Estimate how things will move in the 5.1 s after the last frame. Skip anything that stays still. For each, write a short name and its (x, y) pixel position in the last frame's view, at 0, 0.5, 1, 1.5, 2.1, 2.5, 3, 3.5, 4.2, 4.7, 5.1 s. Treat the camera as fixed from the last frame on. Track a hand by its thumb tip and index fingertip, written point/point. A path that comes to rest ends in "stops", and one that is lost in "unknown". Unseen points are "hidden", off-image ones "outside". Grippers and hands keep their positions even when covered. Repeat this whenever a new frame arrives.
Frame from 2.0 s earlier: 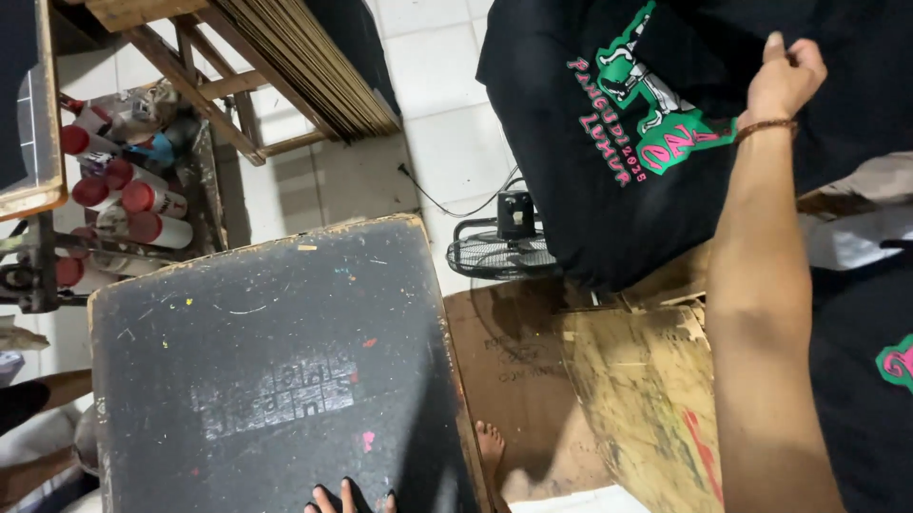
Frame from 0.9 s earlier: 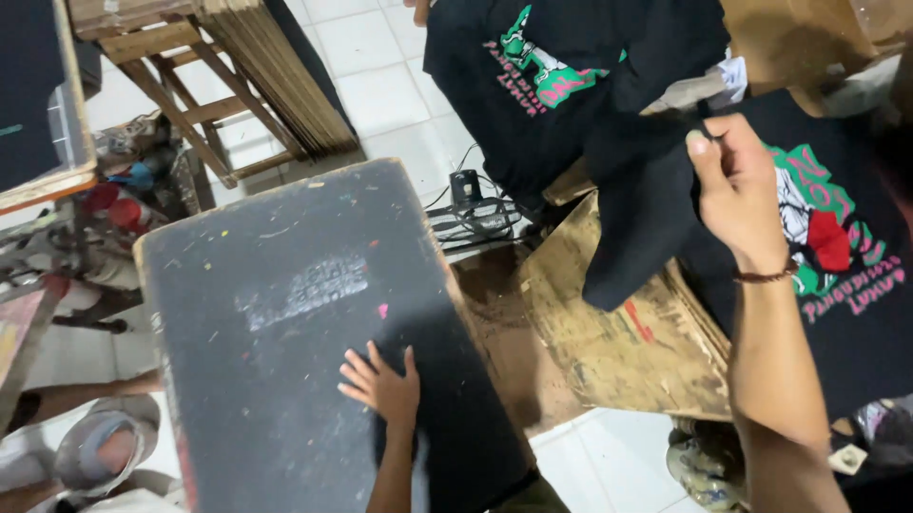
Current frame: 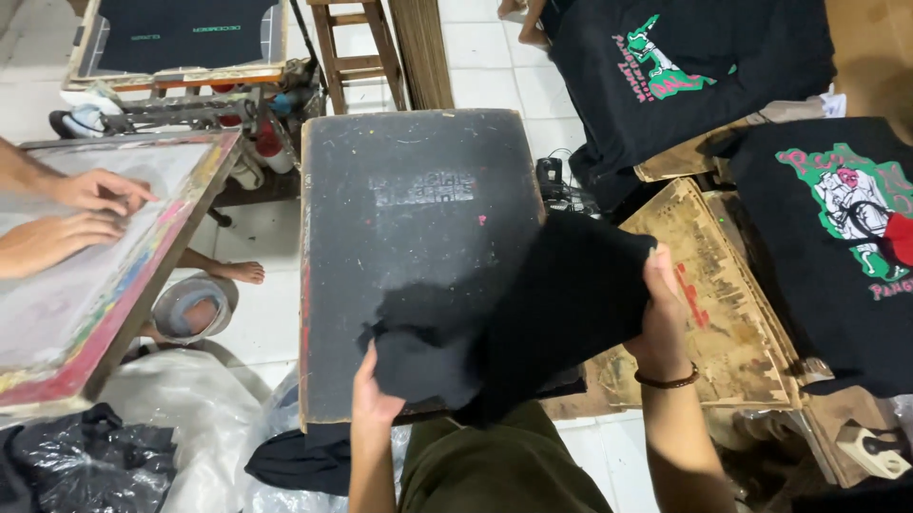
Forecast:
plain black fabric panel: (549, 313) (464, 355) (465, 378) (474, 403) (461, 285) (454, 327) (421, 361) (434, 370) (424, 358) (440, 359) (448, 355)
left hand: (373, 344)/(397, 337) (286, 391)/(292, 384) (432, 388)/(377, 321) (412, 456)/(392, 441) (386, 361)/(390, 361) (316, 369)/(331, 346) (363, 381)/(379, 380) (388, 378)/(401, 383) (367, 353)/(342, 398) (477, 367)/(462, 377) (470, 372)/(470, 376)
right hand: (645, 253)/(628, 246) (634, 277)/(630, 289) (525, 310)/(530, 290) (546, 350)/(526, 349) (516, 183)/(512, 195) (528, 258)/(533, 257) (449, 335)/(452, 323) (457, 329)/(453, 331) (708, 325)/(716, 318) (450, 382)/(450, 366) (476, 370)/(469, 357)

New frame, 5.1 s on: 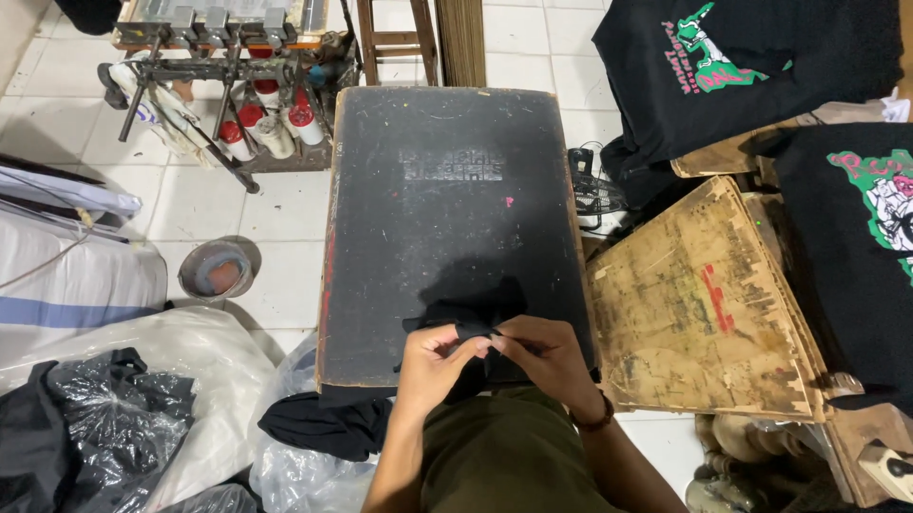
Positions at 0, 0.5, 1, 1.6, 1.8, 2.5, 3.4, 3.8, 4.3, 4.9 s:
plain black fabric panel: (468, 322) (486, 354) (480, 373) (480, 358) (483, 350) (441, 243) (434, 257) (457, 284) (470, 269) (331, 279)
left hand: (488, 341)/(488, 345) (480, 333)/(474, 356) (482, 368)/(480, 362) (472, 337)/(471, 369) (449, 324)/(459, 334) (159, 220)/(179, 156) outside (344, 215)/(327, 213) (369, 205)/(346, 209) outside
right hand: (495, 339)/(489, 325) (518, 321)/(509, 324) (491, 342)/(487, 344) (495, 335)/(496, 354) (521, 316)/(518, 303) (627, 220)/(656, 189) (794, 129)/(832, 129) (553, 322)/(574, 290) (558, 293)/(560, 288) (495, 295)/(504, 286)

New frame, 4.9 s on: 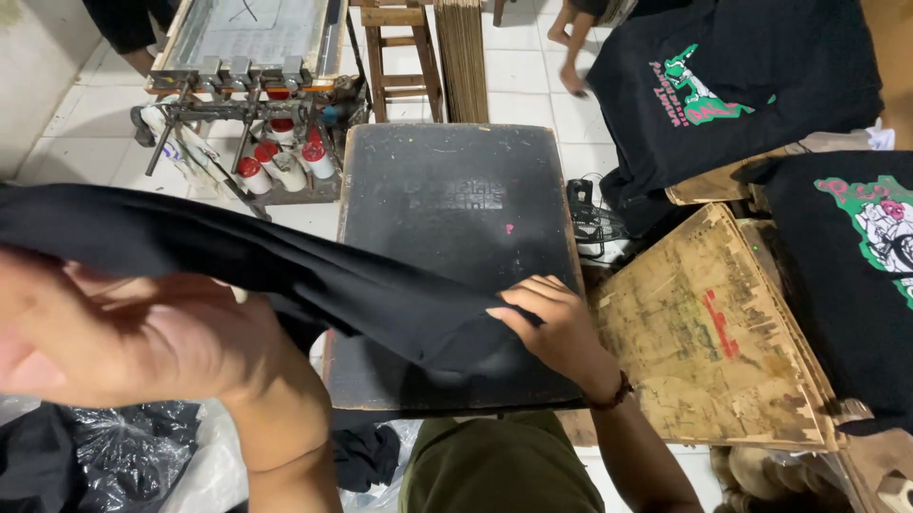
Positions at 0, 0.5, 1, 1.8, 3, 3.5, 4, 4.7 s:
plain black fabric panel: (342, 285) (365, 284) (396, 296) (432, 340) (451, 332) (434, 314) (453, 252) (449, 297)
left hand: (0, 265)/outside outside/(72, 323) (87, 196)/(100, 235) (405, 268)/(393, 289) (177, 317)/(186, 270) (179, 233)/(171, 227) (344, 182)/(358, 209) (337, 327)/(330, 335)
right hand: (495, 309)/(504, 301) (586, 239)/(570, 243) (498, 285)/(516, 252) (430, 288)/(425, 281) (888, 401)/(853, 349) unknown

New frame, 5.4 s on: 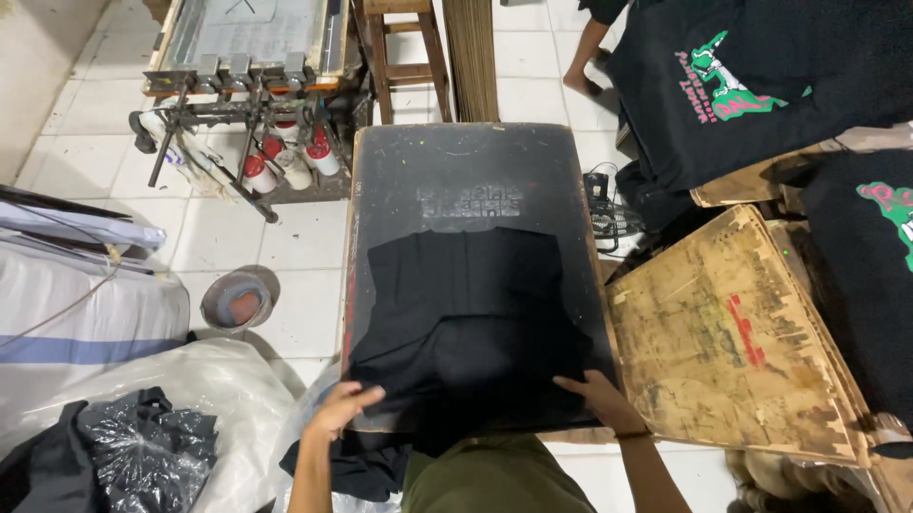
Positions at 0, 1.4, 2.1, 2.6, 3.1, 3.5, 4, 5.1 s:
left hand: (376, 390)/(363, 392) (287, 410)/(294, 424) (307, 394)/(312, 392) (316, 359)/(321, 357) (329, 370)/(325, 392) (310, 388)/(292, 369) (308, 362)/(298, 349) (331, 355)/(337, 375)
right hand: (557, 376)/(591, 375) (645, 371)/(642, 389) (620, 369)/(622, 356) (625, 317)/(632, 327) (586, 365)/(595, 377) (618, 353)/(620, 357) (642, 349)/(643, 315) (583, 302)/(587, 295)

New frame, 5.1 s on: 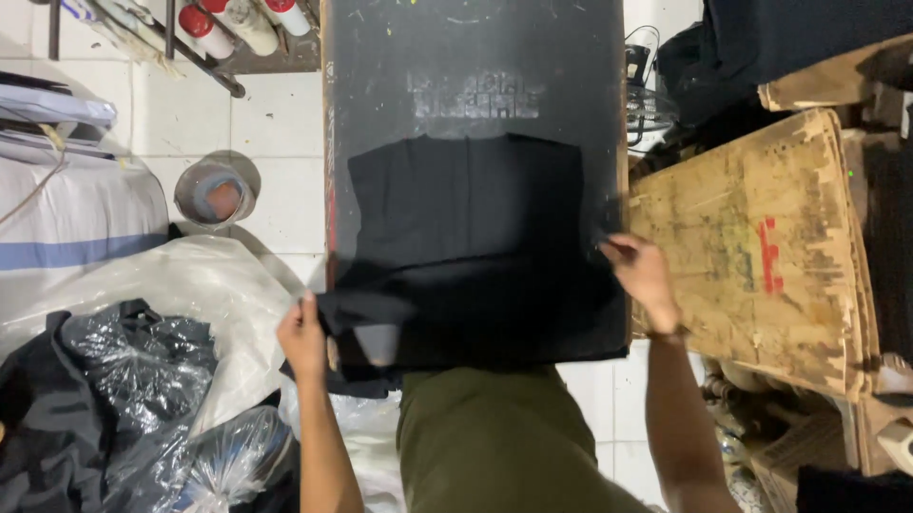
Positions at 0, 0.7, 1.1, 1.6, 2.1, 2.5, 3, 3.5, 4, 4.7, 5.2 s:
left hand: (309, 296)/(317, 316) (349, 279)/(359, 302) (350, 277)/(361, 299) (348, 279)/(357, 303) (348, 279)/(356, 303) (347, 279)/(356, 303) (350, 277)/(357, 300) (349, 270)/(354, 295) (326, 289)/(334, 298) (233, 300)/(242, 298) (303, 296)/(311, 296)
right hand: (600, 246)/(606, 237) (534, 40)/(535, 47) (616, 49)/(612, 44) (587, 49)/(588, 28) (639, 45)/(644, 49) (625, 79)/(658, 72) (591, 125)/(591, 97) (644, 161)/(661, 170) (597, 301)/(599, 294) (659, 249)/(657, 249) (475, 316)/(488, 287)

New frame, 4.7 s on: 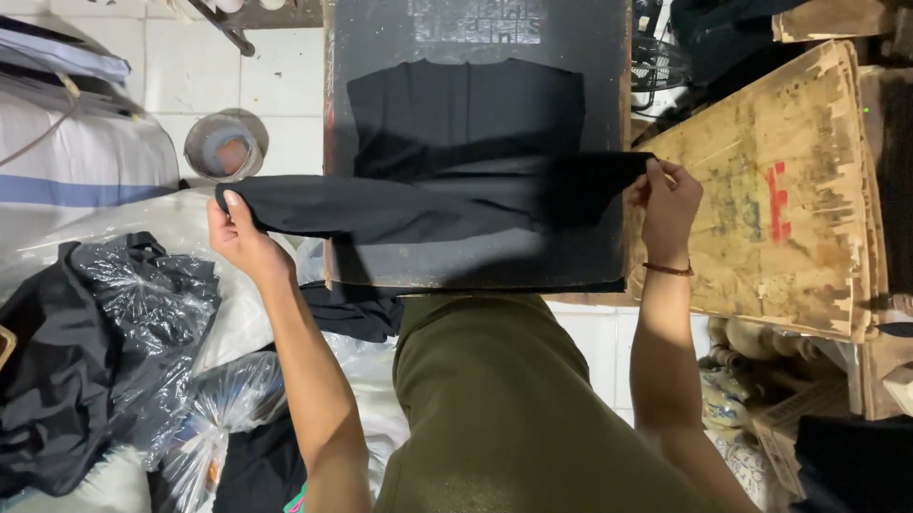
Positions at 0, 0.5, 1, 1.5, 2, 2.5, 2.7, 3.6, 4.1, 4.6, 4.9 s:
plain black fabric panel: (464, 157) (460, 161) (457, 168) (462, 164) (458, 145) outside outside outside outside outside outside
left hand: (227, 198)/(237, 197) (293, 188)/(301, 188) (247, 183)/(256, 184) (200, 169)/(213, 193) (241, 162)/(238, 203) outside outside outside outside outside/(304, 16) (321, 68)/(322, 82)
right hand: (652, 161)/(650, 162) (468, 241)/(482, 214) (587, 237)/(590, 218) (721, 203)/(713, 189) (690, 176)/(683, 181) outside outside outside outside outside/(630, 0) (645, 64)/(635, 74)

